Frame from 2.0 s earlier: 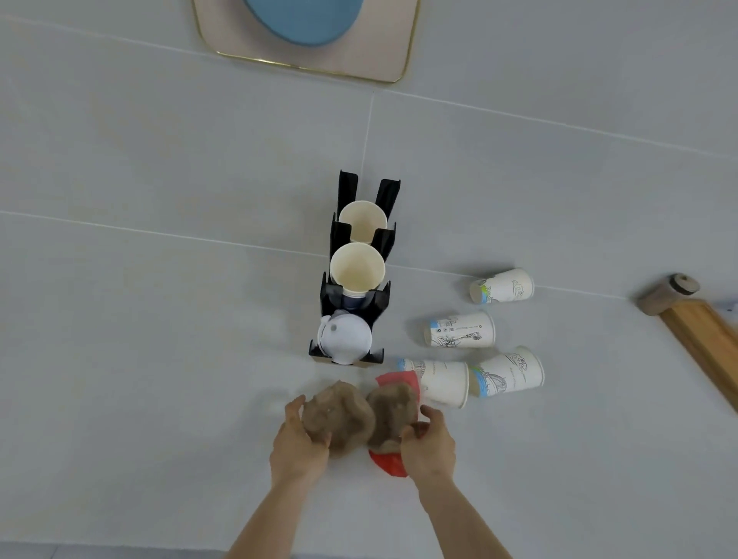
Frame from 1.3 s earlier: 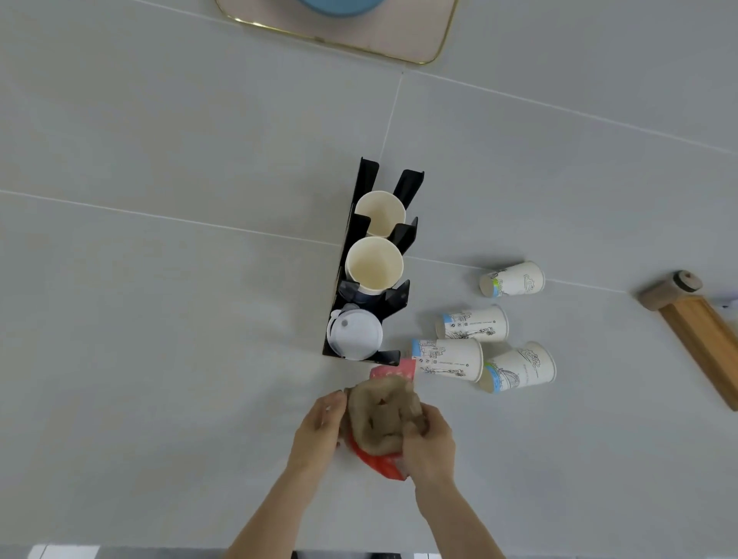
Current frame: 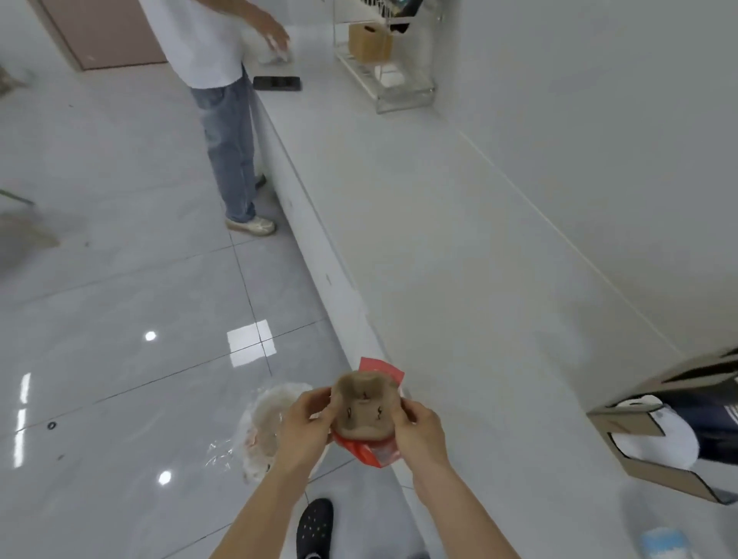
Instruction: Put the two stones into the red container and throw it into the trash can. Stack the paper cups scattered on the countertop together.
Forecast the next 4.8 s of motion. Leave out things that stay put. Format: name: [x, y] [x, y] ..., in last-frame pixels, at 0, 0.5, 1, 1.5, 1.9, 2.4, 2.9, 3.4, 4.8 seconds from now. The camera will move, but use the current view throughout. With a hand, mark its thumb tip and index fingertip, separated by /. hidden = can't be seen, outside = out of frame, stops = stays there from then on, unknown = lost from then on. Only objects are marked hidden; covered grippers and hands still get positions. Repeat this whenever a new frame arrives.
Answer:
brown stone: [366, 405] [262, 394] [273, 408] hidden hidden hidden hidden hidden hidden
red container: [371, 447] [266, 421] [265, 423] hidden hidden hidden hidden hidden hidden
white printed paper cup: [666, 545] [666, 545] [666, 545] [666, 545] [666, 545] outside outside outside [697, 552]
left hand: [339, 393]/[339, 393] [244, 402]/[223, 398] [319, 334]/[298, 290] [487, 396]/[483, 335] outside/[675, 512] outside outside outside outside
right hand: [391, 392]/[381, 409] [298, 394]/[322, 389] [329, 349]/[365, 311] [506, 412]/[554, 391] outside outside outside outside outside

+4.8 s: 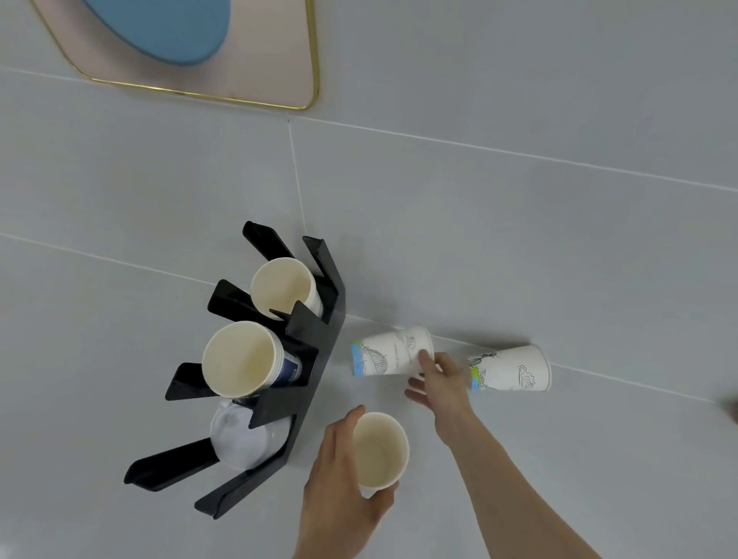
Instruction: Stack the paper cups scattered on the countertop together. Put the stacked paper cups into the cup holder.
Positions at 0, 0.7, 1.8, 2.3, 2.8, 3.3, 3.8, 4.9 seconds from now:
white printed paper cup: [376, 459] [400, 478] [404, 438] [411, 466] [408, 457] [412, 452] [408, 313] [274, 286]
white printed paper cup: [392, 352] [403, 462] [405, 430] hidden hidden hidden hidden hidden
white printed paper cup: [511, 369] [511, 369] [496, 368] [441, 426] [412, 442] [416, 442] [422, 259] [270, 267]
left hand: [401, 488]/[365, 410] [443, 530]/[381, 412] [429, 467]/[402, 391] [442, 494]/[399, 396] [383, 439]/[378, 425] [389, 444]/[380, 420] [373, 228]/[360, 217] [231, 256]/[238, 244]
right hand: [421, 353]/[420, 366] [417, 481]/[437, 426] [528, 384]/[520, 391] [468, 459]/[472, 428] [444, 444]/[439, 420] [449, 455]/[442, 432] [491, 248]/[468, 238] [297, 267]/[293, 266]

